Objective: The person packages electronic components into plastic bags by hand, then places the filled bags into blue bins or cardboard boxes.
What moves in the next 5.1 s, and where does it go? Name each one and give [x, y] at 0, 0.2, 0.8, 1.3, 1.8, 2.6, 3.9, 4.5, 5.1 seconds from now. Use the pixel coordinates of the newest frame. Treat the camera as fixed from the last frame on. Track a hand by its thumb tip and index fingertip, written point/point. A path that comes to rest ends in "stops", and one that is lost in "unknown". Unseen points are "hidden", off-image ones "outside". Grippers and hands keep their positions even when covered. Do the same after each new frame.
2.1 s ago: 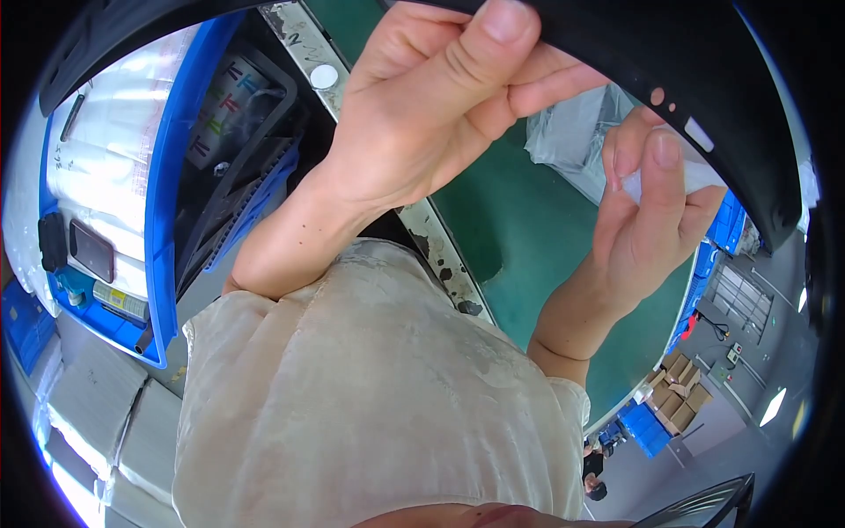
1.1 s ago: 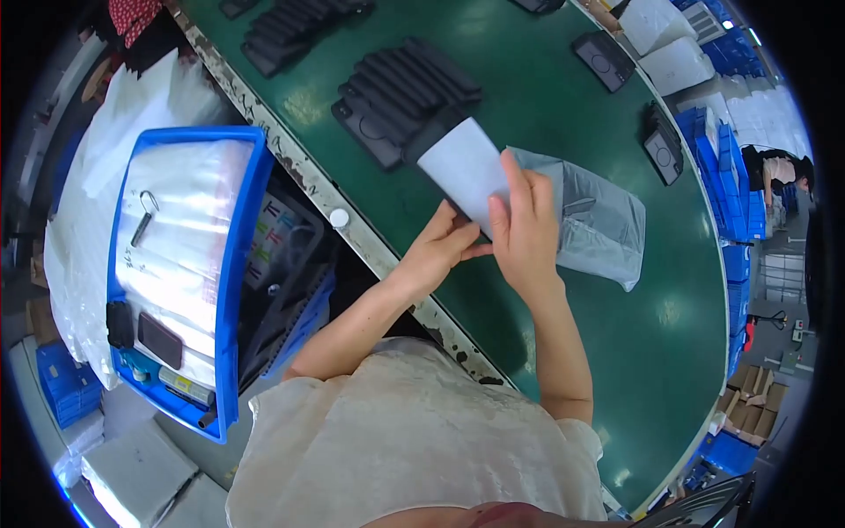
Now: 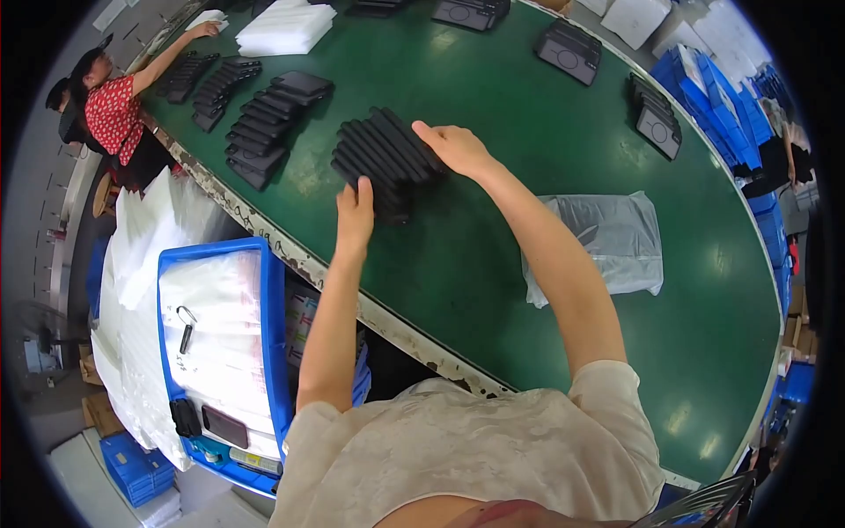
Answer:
white foam sheet: hidden hidden hidden hidden [426, 254] [466, 273] [472, 313] [401, 233] [422, 244]
stack of black phone cases: [387, 158] [398, 132] [425, 226] [436, 247] [419, 249] [456, 259] [489, 292] [413, 208] [451, 237]
clear plastic bag: hidden hidden hidden hidden hidden [210, 294] [428, 231] [387, 181] [407, 240]
left hand: [365, 181]/[358, 177] [383, 148]/[373, 142] [420, 226]/[370, 217] [441, 271]/[388, 225] [433, 249]/[452, 269] [198, 295]/[209, 292] [474, 217]/[481, 201] [394, 264]/[390, 240] [404, 347]/[406, 331]
right hand: [408, 133]/[416, 140] [404, 143]/[415, 139] [430, 223]/[465, 200] [454, 269]/[478, 230] [450, 262]/[449, 195] [487, 273]/[479, 201] [485, 308]/[499, 242] [418, 229]/[429, 158] [437, 250]/[453, 177]

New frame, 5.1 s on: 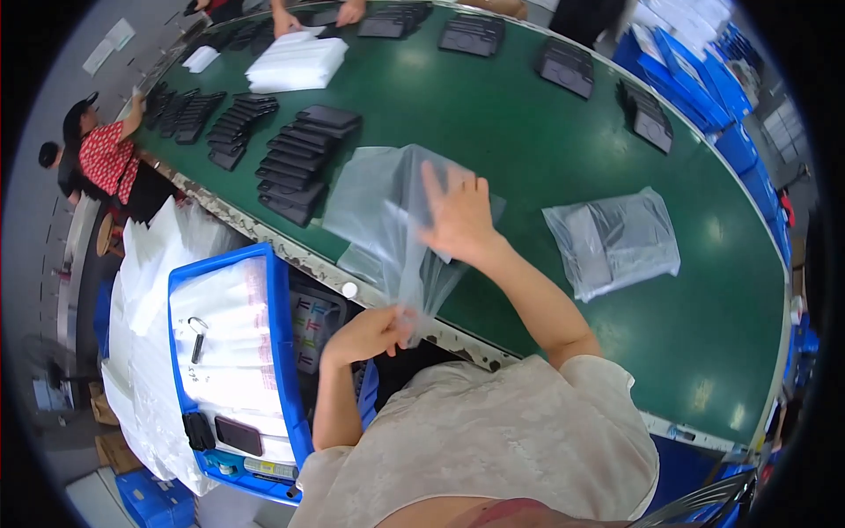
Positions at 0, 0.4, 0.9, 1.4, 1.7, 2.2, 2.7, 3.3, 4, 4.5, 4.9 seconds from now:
white foam sheet: [409, 224] [403, 250] [416, 235] [428, 221] [403, 228] [426, 235] [396, 200] [405, 178] [419, 179] stops
stack of black phone cases: [429, 205] [422, 227] [435, 229] [452, 210] [427, 216] [440, 211] [406, 173] [418, 155] [431, 155] stops
clear plastic bag: [396, 224] [397, 240] [423, 229] [441, 243] [424, 245] [443, 235] [416, 204] [425, 188] stops
small white sticker sheet: hidden hidden [528, 135] [528, 135] [528, 135] [528, 135] [528, 135] [530, 142] [479, 203] [462, 235] [463, 238]
left hand: [403, 321]/[405, 309] [499, 223]/[500, 208] [523, 261]/[523, 260] [390, 298]/[382, 285] [391, 332]/[391, 318] [424, 238]/[390, 214] [401, 209]/[368, 187] [410, 189]/[378, 168] [473, 206]/[471, 183] [463, 225]/[469, 218] [463, 229]/[471, 220]
right hand: [424, 229]/[429, 163] [424, 247]/[434, 196] [416, 239]/[426, 188] [434, 223]/[458, 174] [417, 227]/[434, 176] [449, 250]/[489, 199] [510, 170]/[508, 154] [535, 151]/[530, 125] [477, 208]/[494, 187] [481, 215]/[478, 206] [485, 219]/[482, 216]

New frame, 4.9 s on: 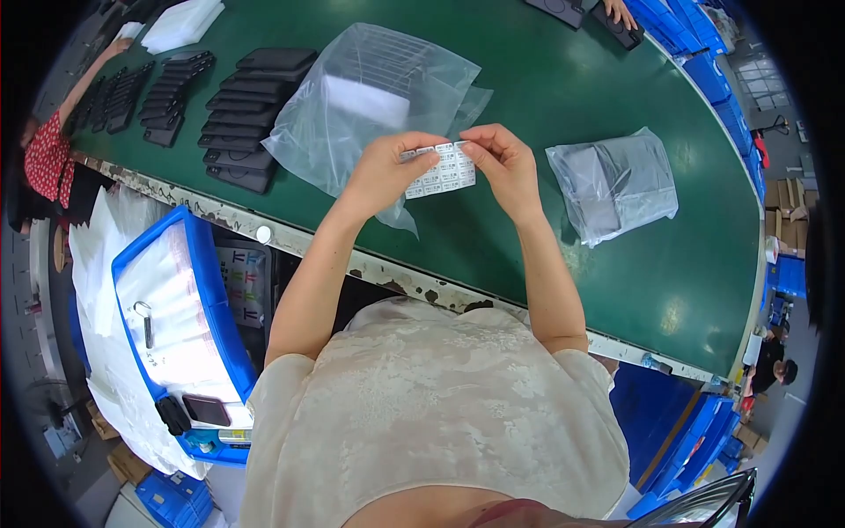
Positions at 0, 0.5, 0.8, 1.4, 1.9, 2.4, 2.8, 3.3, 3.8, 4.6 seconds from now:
clear plastic bag: [370, 112] [370, 112] [370, 112] [370, 112] [370, 112] [370, 112] [370, 112] [370, 112] [370, 112] [422, 133]
small white sticker sheet: [438, 169] [455, 199] [484, 201] [477, 66] [467, 44] stops
stack of black phone cases: [248, 116] [248, 116] [248, 116] [248, 116] [257, 109] [219, 63] [213, 103] [230, 109] [244, 135] [553, 141]
left hand: [437, 158]/[445, 147] [480, 191]/[488, 182] [501, 193]/[507, 178] [394, 118]/[375, 76] [229, 165]/[231, 163] [233, 98]/[196, 98] [225, 117]/[192, 126] [236, 136]/[192, 131] [226, 141]/[264, 164] [480, 205]/[469, 188]
right hand: [464, 145]/[460, 141] [624, 242]/[624, 242] [630, 231]/[636, 227] [483, 56]/[496, 30] [273, 65]/[292, 47] [228, 73]/[251, 42] [237, 107]/[253, 71] [251, 128]/[265, 96] [246, 152]/[252, 93] [577, 164]/[583, 104]

